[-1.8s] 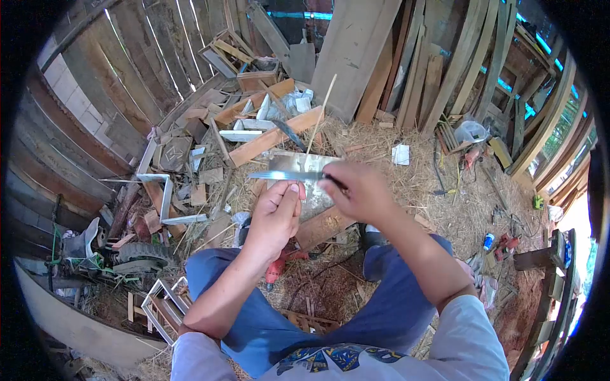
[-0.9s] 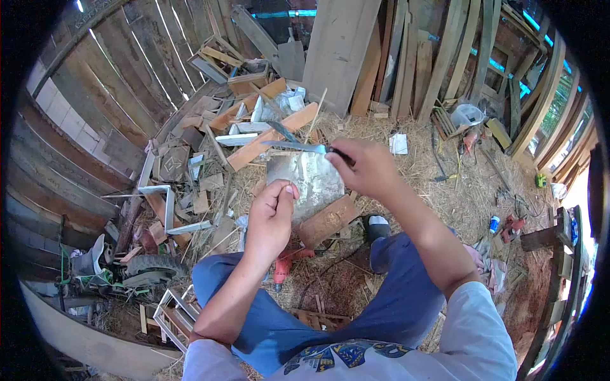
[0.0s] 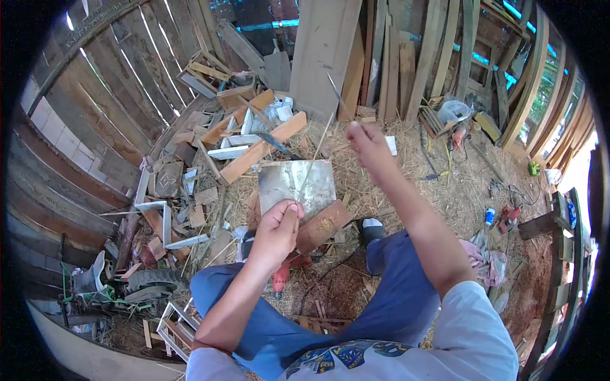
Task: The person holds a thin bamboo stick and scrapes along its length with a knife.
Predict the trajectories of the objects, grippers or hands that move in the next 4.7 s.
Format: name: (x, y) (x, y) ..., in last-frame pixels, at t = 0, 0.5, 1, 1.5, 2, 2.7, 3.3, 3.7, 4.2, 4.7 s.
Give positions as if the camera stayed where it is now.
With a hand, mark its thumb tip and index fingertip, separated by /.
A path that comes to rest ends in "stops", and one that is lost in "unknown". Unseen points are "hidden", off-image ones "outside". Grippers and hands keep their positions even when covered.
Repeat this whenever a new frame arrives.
black-handled knife: (345, 107) (339, 119) (297, 160) (286, 191) (288, 186) (310, 154) (365, 109) (340, 110) (352, 109) (343, 114)
thin bamboo stick: (313, 162) (322, 180) (298, 154) (294, 156) (291, 156) (299, 164) (299, 166) (314, 173) (324, 174) (323, 171)
left hand: (295, 206)/(303, 216) (313, 208)/(319, 217) (294, 195)/(301, 202) (285, 197)/(294, 207) (283, 195)/(292, 204) (286, 205)/(294, 215) (287, 214)/(293, 222) (299, 221)/(305, 225) (307, 221)/(313, 228) (313, 195)/(322, 208)
right hand: (351, 125)/(352, 134) (335, 140)/(338, 151) (317, 170)/(319, 167) (305, 197)/(307, 189) (305, 187)/(313, 181) (321, 164)/(330, 162) (360, 122)/(364, 125) (339, 128)/(334, 139) (347, 129)/(343, 136) (338, 137)/(337, 145)

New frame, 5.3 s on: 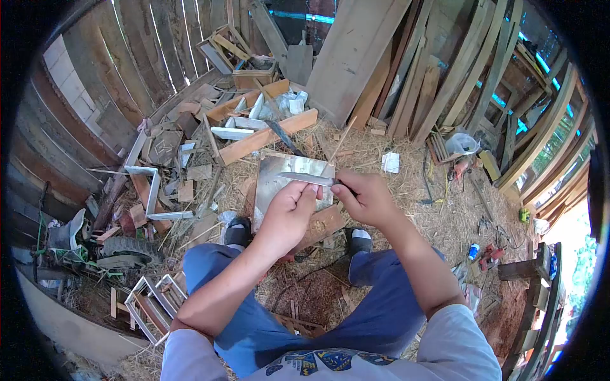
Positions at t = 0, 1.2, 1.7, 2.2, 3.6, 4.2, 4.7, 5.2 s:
black-handled knife: (321, 181) (359, 152) (326, 170) (330, 156) (319, 171) (334, 155) (306, 187) (304, 185)
thin bamboo stick: (330, 162) (310, 169) (316, 170) (317, 174) (309, 189) stops
left hand: (314, 190)/(321, 199) (301, 189)/(304, 201) (306, 192)/(309, 206) (302, 197)/(305, 211) (303, 198)/(304, 209) (303, 200)/(306, 209) (304, 197)/(309, 205) (301, 200)/(304, 210)
right hand: (333, 189)/(341, 188) (354, 161)/(357, 165) (331, 178)/(344, 178) (343, 167)/(353, 171) (327, 183)/(337, 184) (344, 167)/(350, 172) (321, 193)/(335, 193) (319, 193)/(329, 191)

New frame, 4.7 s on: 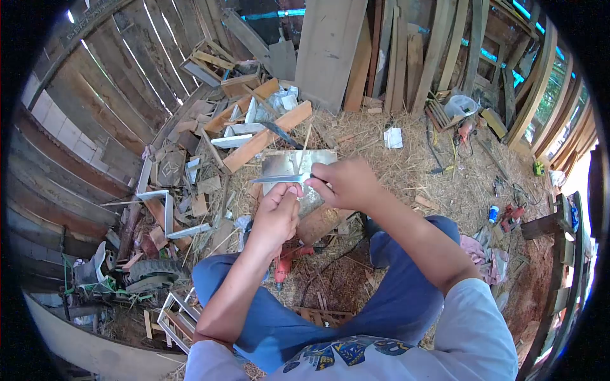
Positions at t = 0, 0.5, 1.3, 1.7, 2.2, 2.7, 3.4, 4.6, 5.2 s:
black-handled knife: (297, 178) (296, 177) (299, 176) (339, 128) (313, 159) (296, 179) (304, 168) (299, 177) (315, 156)
thin bamboo stick: (296, 179) (294, 182) (295, 184) (299, 185) (299, 188) (293, 182) (295, 186) (299, 187) (297, 193)
left hand: (295, 188)/(301, 194) (293, 191)/(297, 200) (292, 189)/(298, 198) (296, 196)/(300, 207) (296, 196)/(301, 206) (294, 189)/(300, 198) (294, 196)/(300, 205) (298, 193)/(304, 203) (294, 200)/(299, 210)
right hand: (313, 180)/(327, 179) (312, 181)/(322, 178) (315, 172)/(325, 171) (348, 140)/(352, 144) (321, 172)/(331, 172) (311, 188)/(326, 184) (318, 170)/(331, 169) (313, 184)/(328, 183) (319, 174)/(333, 174)

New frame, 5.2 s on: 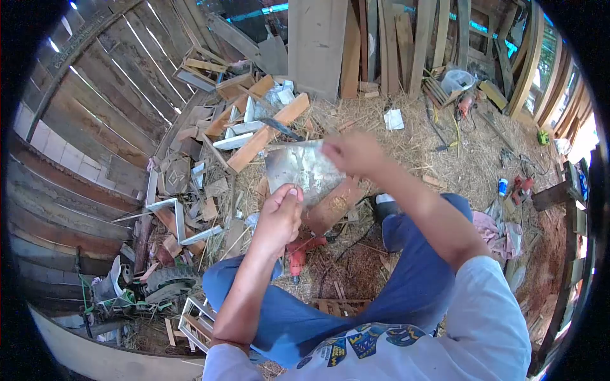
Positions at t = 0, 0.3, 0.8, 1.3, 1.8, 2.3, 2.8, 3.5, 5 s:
black-handled knife: (313, 145) (325, 121) (302, 160) (310, 151) (316, 144) (331, 101) (339, 109) (316, 120) (303, 139)
thin bamboo stick: (297, 183) (299, 185) (297, 181) (294, 182) (295, 187) (316, 172) (319, 163) (304, 155) (293, 156)
left hand: (296, 190)/(302, 199) (298, 193)/(304, 202) (296, 190)/(305, 197) (293, 191)/(301, 201) (296, 194)/(303, 203) (310, 188)/(317, 199) (323, 169)/(330, 179) (306, 158)/(312, 166) (296, 155)/(306, 162)
right hand: (319, 162)/(333, 161) (336, 131)/(344, 134) (315, 166)/(327, 164) (316, 159)/(328, 160) (325, 150)/(331, 151) (324, 124)/(326, 130) (331, 124)/(332, 127) (331, 126)/(341, 126) (318, 147)/(329, 147)

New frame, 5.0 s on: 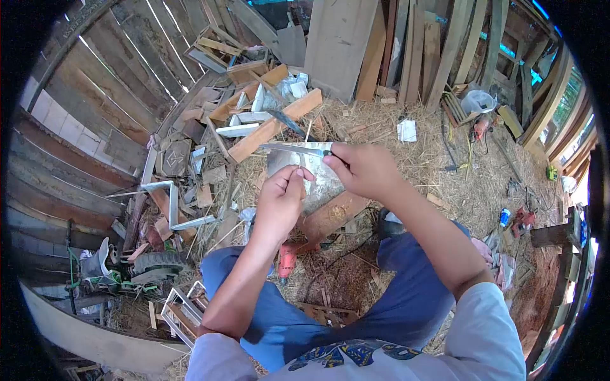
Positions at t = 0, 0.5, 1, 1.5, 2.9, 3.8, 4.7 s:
black-handled knife: (311, 151) (298, 162) (294, 169) (308, 156) (308, 151) (301, 168) (298, 180)
thin bamboo stick: (297, 171) (294, 171) (291, 175) (293, 180) (295, 182) (290, 187) (293, 193)
left hand: (300, 171)/(311, 179) (296, 172)/(304, 181) (292, 177)/(300, 188) (289, 184)/(297, 192) (294, 186)/(302, 195) (290, 185)/(300, 196) (291, 191)/(301, 200)
right hand: (326, 164)/(339, 164) (316, 170)/(331, 168) (310, 177)/(326, 174) (320, 162)/(333, 161) (322, 163)/(337, 162) (314, 178)/(327, 174) (317, 183)/(330, 182)

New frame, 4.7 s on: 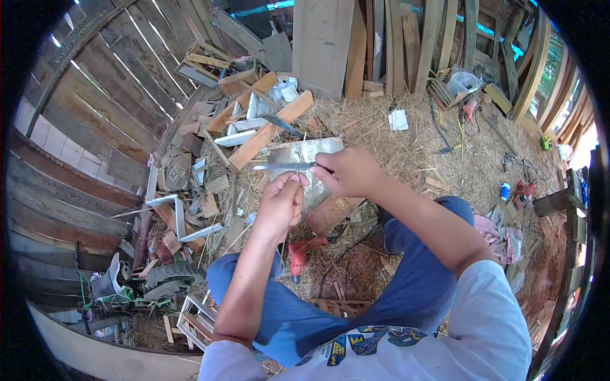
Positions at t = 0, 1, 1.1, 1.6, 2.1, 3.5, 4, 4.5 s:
black-handled knife: (299, 167) (320, 117) (311, 137) (305, 156) (306, 150) (315, 142) (319, 143) (303, 168)
right hand: (317, 167)/(329, 166) (335, 132)/(344, 136) (328, 144)/(339, 147) (319, 166)/(332, 165) (320, 155)/(335, 155) (327, 150)/(341, 151) (329, 156)/(341, 156) (320, 172)/(333, 172)

